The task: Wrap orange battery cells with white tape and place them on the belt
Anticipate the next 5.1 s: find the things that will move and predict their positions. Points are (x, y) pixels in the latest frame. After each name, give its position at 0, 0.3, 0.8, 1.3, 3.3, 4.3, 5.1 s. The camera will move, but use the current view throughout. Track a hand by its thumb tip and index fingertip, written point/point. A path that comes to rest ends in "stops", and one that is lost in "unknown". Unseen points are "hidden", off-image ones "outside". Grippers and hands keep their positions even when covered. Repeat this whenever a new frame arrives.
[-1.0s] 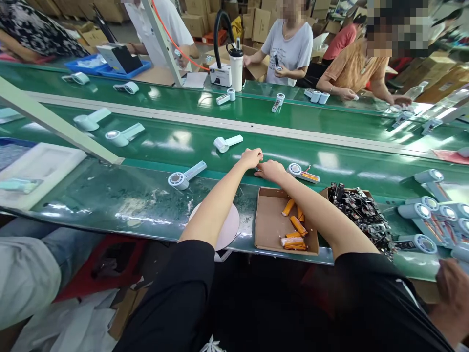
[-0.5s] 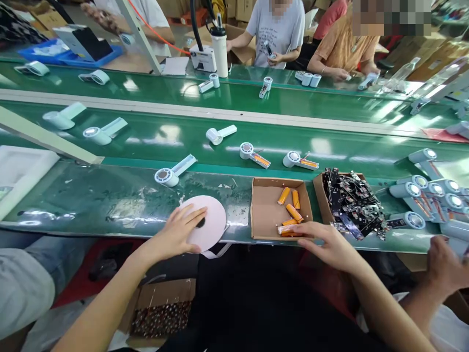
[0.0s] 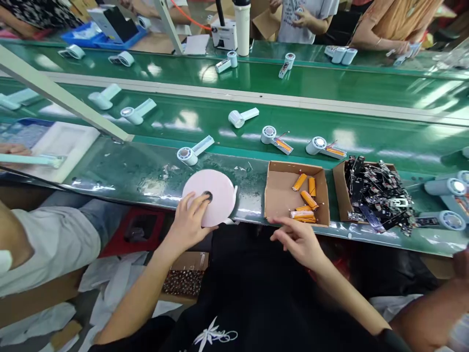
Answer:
white tape roll: (209, 197) (202, 189) (233, 194) (244, 199) (208, 186) (208, 186) hidden
orange battery cell: (309, 199) (309, 199) (307, 195) (291, 194) (277, 128) hidden (321, 134)
light blue fan housing: (242, 116) (242, 116) (242, 116) (242, 116) (265, 141) (278, 132) (313, 139)
left hand: (216, 224)/(214, 204) (222, 214)/(211, 199) (241, 216)/(236, 201) (241, 216)/(245, 204) (270, 140)/(266, 139) (281, 123)/(276, 120) unknown
right hand: (273, 235)/(268, 220) (247, 262)/(248, 262) (303, 188)/(301, 180) (292, 206)/(289, 193) (274, 127)/(272, 119) (286, 130)/(288, 128) (260, 255)/(255, 251)

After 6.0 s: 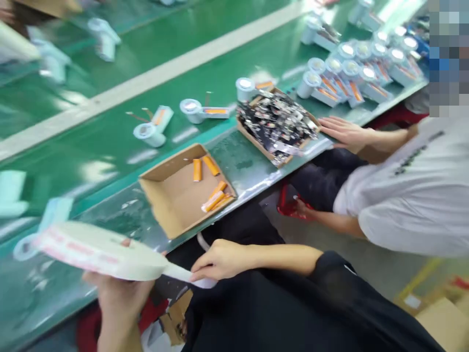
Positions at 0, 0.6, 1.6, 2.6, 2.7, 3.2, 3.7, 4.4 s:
white tape roll: hidden (103, 247) (116, 241) (109, 251) stops
orange battery cell: (218, 189) hidden (171, 218) (239, 175) (251, 176) (127, 132) (138, 132) (152, 142)
light blue fan housing: (42, 231) (42, 231) (42, 231) (44, 230) (73, 213) (136, 152) (142, 149) (141, 151)
right hand: (194, 282)/(194, 276) (203, 206)/(194, 210) (156, 247)/(153, 212) (225, 189)/(237, 163) (231, 180)/(243, 155) (116, 139)/(114, 124) (140, 143)/(134, 136) (159, 147)/(149, 143)

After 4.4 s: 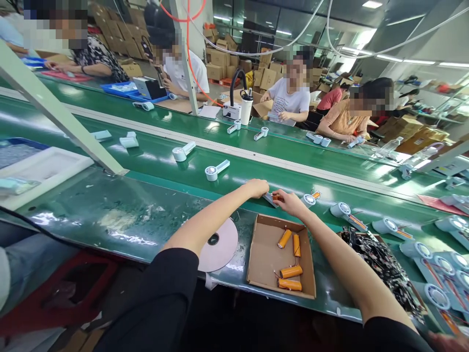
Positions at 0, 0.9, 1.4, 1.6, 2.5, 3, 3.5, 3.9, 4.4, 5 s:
white tape roll: (216, 242) (216, 242) (216, 242) (216, 242) (205, 238) (229, 249) (231, 254) (232, 253) (230, 243) (233, 268)
orange battery cell: (276, 197) (283, 197) hidden hidden (316, 214) stops
orange battery cell: (284, 238) (284, 238) (284, 238) (284, 238) (284, 238) (284, 243) (290, 253) (277, 260) (275, 265) (288, 251)
light blue fan housing: (268, 197) (277, 198) (279, 197) (275, 191) (305, 207) stops
left hand: (267, 197)/(265, 194) (275, 197)/(272, 194) (284, 193)/(280, 189) (274, 201)/(274, 193) (212, 275)/(202, 245) (214, 278)/(229, 256) (217, 282)/(232, 262) (219, 281)/(234, 262) (218, 272)/(238, 260) (247, 300)/(236, 270)
right hand: (275, 201)/(272, 195) (282, 200)/(279, 196) (275, 203)/(276, 200) (278, 201)/(278, 202) (253, 290)/(249, 281) (284, 249)/(287, 237) (289, 264)/(294, 252) (277, 272)/(281, 260) (265, 277)/(264, 256) (293, 251)/(292, 241)

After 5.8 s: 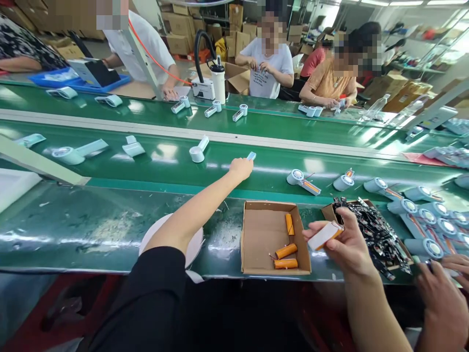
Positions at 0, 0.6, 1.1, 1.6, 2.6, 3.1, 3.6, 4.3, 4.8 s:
white tape roll: (171, 244) (171, 244) (171, 244) (171, 244) (171, 244) (192, 246) (192, 244) (212, 251) (216, 253)
orange battery cell: (326, 236) (277, 174) (272, 174) (274, 179) (313, 179) stops
orange battery cell: (286, 250) (286, 250) (286, 250) (286, 250) (286, 250) (286, 250) (286, 250) (264, 238) (268, 252)
light blue fan housing: (248, 160) (261, 179) (263, 180) (269, 180) (301, 178) stops
left hand: (253, 172)/(250, 166) (261, 176)/(261, 177) (265, 170)/(265, 172) (269, 171)/(269, 173) (248, 200)/(250, 189) (196, 281)/(195, 251) (213, 275)/(193, 248) (206, 281)/(214, 259) (206, 279)/(221, 261)
right hand: (327, 238)/(335, 219) (275, 177)/(283, 169) (269, 181)/(268, 172) (273, 183)/(271, 178) (314, 223)/(305, 222) (251, 305)/(241, 282) (285, 249)/(276, 245) (260, 242)/(258, 240) (259, 272)/(259, 244)

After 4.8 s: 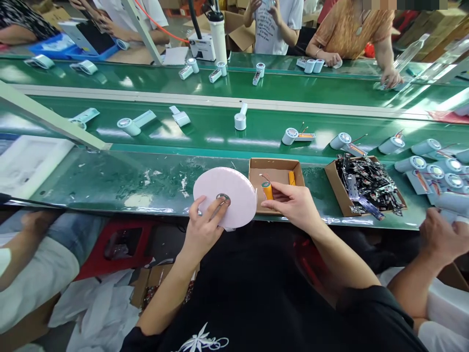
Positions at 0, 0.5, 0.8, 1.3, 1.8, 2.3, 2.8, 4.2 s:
white tape roll: (224, 198) (229, 201) (208, 195) (187, 182) (187, 182) (187, 182) (187, 182) (213, 195)
orange battery cell: (267, 191) (279, 192) (340, 169) (333, 173) (297, 153) (275, 140) (273, 138) (302, 137)
light blue fan housing: (240, 117) (240, 117) (240, 117) (240, 117) (267, 135) (266, 141) (266, 136) (292, 137)
left hand: (217, 217)/(228, 202) (246, 216)/(234, 201) (224, 215)/(208, 196) (249, 107)/(247, 114) (261, 141)/(265, 140) (267, 134)/(268, 135) (271, 132)/(272, 129) (221, 219)/(215, 200)
right hand: (259, 204)/(260, 187) (274, 193)/(284, 184) (336, 174)/(351, 163) (329, 182)/(347, 175) unknown

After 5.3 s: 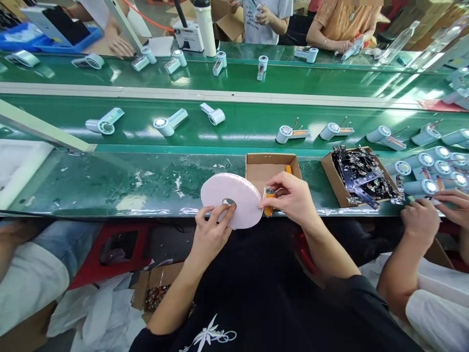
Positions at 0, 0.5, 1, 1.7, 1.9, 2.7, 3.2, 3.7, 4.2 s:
white tape roll: (231, 200) (221, 198) (184, 182) (186, 183) (186, 183) (186, 183) (186, 183) (185, 183) (189, 188)
orange battery cell: (269, 203) (270, 183) (342, 171) (310, 136) (270, 128) (270, 138) (275, 134) (283, 136) (283, 136)
orange battery cell: (288, 170) (288, 170) (288, 170) (288, 170) (288, 170) (288, 170) (288, 170) (289, 179) (281, 178)
light blue fan housing: (213, 114) (213, 114) (213, 114) (260, 131) (258, 131) (264, 139) (264, 130) (271, 132) (271, 132)
left hand: (226, 220)/(234, 206) (241, 219)/(232, 200) (205, 169)/(198, 156) (253, 142)/(254, 141) (257, 131)/(258, 133) (271, 133)/(265, 132) (214, 176)/(214, 161) (190, 206)/(184, 184) (204, 214)/(192, 190)
right hand: (255, 205)/(266, 189) (263, 187)/(274, 169) (344, 172)/(359, 160) (303, 142)/(314, 128) (269, 130)/(268, 124) (269, 142)/(265, 139) (274, 137)/(270, 133) (291, 184)/(284, 172) (283, 172)/(271, 174)

